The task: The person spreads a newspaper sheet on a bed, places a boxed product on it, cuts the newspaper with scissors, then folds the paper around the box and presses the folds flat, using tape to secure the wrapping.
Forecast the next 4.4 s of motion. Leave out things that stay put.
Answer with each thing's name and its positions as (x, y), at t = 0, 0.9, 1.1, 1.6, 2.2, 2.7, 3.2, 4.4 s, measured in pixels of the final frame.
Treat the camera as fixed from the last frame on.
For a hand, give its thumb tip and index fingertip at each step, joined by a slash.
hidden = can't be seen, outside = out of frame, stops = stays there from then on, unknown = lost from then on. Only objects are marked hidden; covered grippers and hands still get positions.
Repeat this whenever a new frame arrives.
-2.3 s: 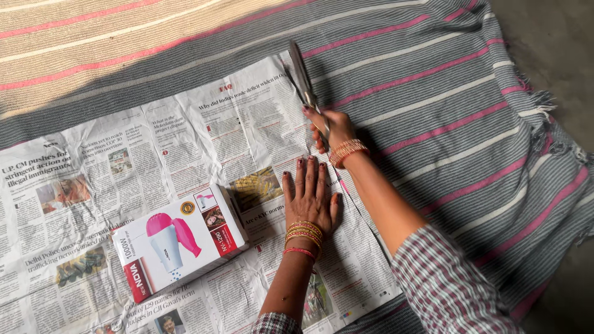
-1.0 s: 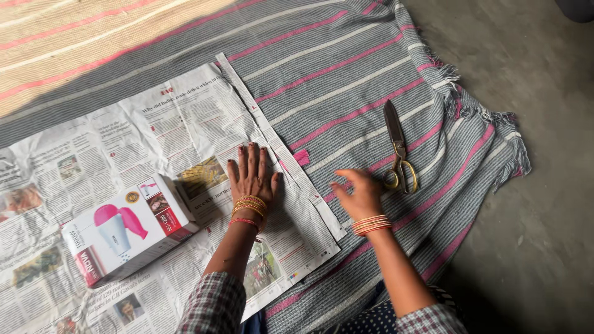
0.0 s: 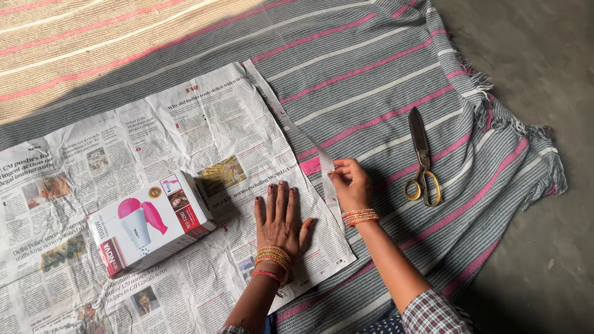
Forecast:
narrow newspaper strip: (316, 150) (313, 163) (339, 153) (326, 143) (329, 142) (330, 137) (337, 125) (335, 128)
left hand: (312, 218)/(291, 186) (312, 219)/(291, 186) (311, 219)/(291, 187) (311, 220)/(291, 187) (311, 219)/(291, 187) (311, 220)/(291, 187) (316, 219)/(295, 186) (61, 230)/(45, 211)
right hand: (330, 175)/(334, 163) (329, 184)/(334, 160) (348, 164)/(351, 162) (345, 176)/(358, 143) (361, 172)/(373, 138) (303, 153)/(311, 132) (297, 146)/(305, 119) (284, 224)/(285, 192)

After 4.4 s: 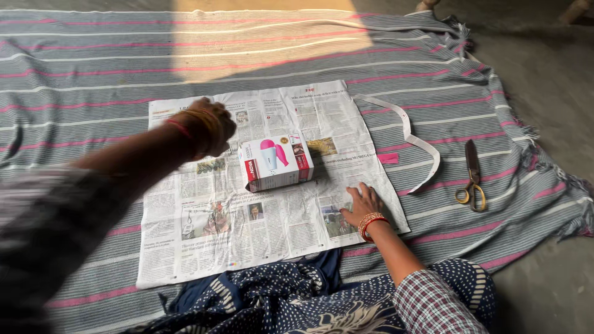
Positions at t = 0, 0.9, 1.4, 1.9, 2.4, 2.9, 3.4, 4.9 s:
large newspaper sheet: (265, 174) (265, 174) (265, 174) (265, 174) (265, 174) (254, 170) (257, 168) (258, 161)
left hand: (224, 148)/(216, 136) (269, 203)/(267, 158) (263, 197)/(264, 165) (261, 196)/(262, 164) (290, 211)/(300, 162) (295, 211)/(305, 161) (294, 214)/(304, 165) (305, 197)/(304, 158)
right hand: (342, 212)/(348, 187) (295, 162)/(306, 141) (282, 167)/(294, 143) (327, 168)/(338, 150) (368, 189)/(384, 171) (376, 188)/(392, 173) (377, 181)/(378, 180) (351, 175)/(347, 168)

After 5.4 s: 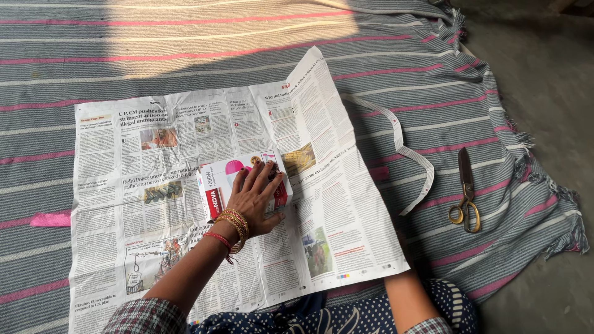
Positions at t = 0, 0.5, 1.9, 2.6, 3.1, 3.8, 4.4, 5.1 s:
large newspaper sheet: (225, 192) (227, 192) (210, 193) stops
left hand: (280, 218)/(280, 172) (277, 222)/(279, 174) (260, 179)/(268, 160) (264, 186)/(268, 160) (266, 186)/(270, 163) (276, 216)/(276, 171) (264, 218)/(264, 166) (266, 218)/(265, 165)
right hand: (359, 194)/(344, 180) (334, 204)/(329, 180) (310, 140)/(330, 130) (299, 157)/(300, 148) (334, 154)/(334, 148) (349, 164)/(351, 162) (332, 160)/(340, 165) (319, 161)/(318, 162)

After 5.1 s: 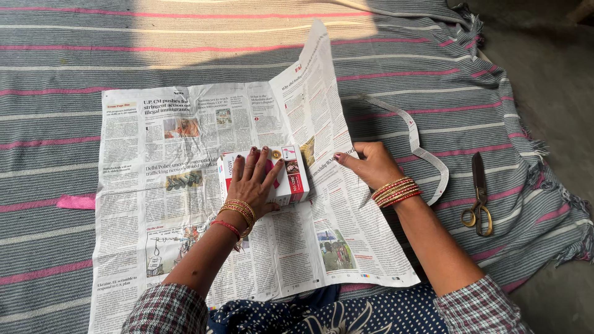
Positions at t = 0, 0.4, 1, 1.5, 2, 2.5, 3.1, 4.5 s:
left hand: (279, 212)/(281, 160) (280, 212)/(282, 159) (267, 176)/(274, 154) (248, 155)/(262, 161) (249, 158)/(256, 168) (243, 159)/(251, 162) (257, 157)/(250, 170) (241, 146)/(232, 145)
right hand: (337, 158)/(335, 159) (317, 159)/(316, 160) (281, 166)/(287, 172) (264, 177)/(265, 167) (248, 198)/(258, 172) (290, 172)/(303, 147) (280, 172)/(295, 143) (259, 178)/(266, 145)

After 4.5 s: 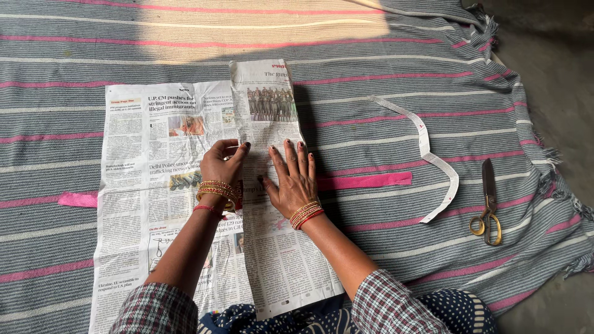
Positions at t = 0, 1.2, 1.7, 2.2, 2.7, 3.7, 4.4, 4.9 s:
left hand: (247, 145)/(237, 144) (262, 176)/(263, 156) (260, 185)/(263, 161) (254, 187)/(265, 164) (254, 186)/(264, 163) (248, 182)/(235, 155) (269, 193)/(243, 160) (267, 193)/(230, 163)
right hand: (264, 178)/(272, 145) (259, 191)/(263, 160) (266, 195)/(284, 160) (279, 178)/(301, 148) (275, 184)/(296, 152) (271, 177)/(291, 146) stops

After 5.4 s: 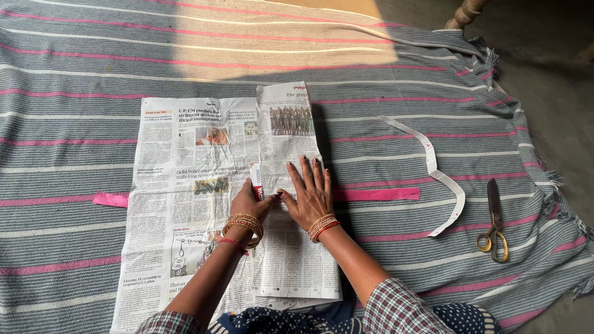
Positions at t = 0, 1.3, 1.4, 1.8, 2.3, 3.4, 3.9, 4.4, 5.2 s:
left hand: (276, 197)/(255, 186) (271, 199)/(244, 179) (271, 200)/(245, 180) (271, 199)/(243, 180) (271, 198)/(247, 178) (268, 203)/(240, 181) (273, 199)/(246, 179) (270, 196)/(251, 176) (272, 199)/(257, 184)
right hand: (280, 192)/(289, 162) (285, 196)/(294, 167) (286, 192)/(298, 163) (283, 191)/(287, 163) (284, 190)/(287, 161) (273, 187)/(276, 158) (285, 190)/(285, 165) (272, 191)/(269, 165) (272, 190)/(269, 165)

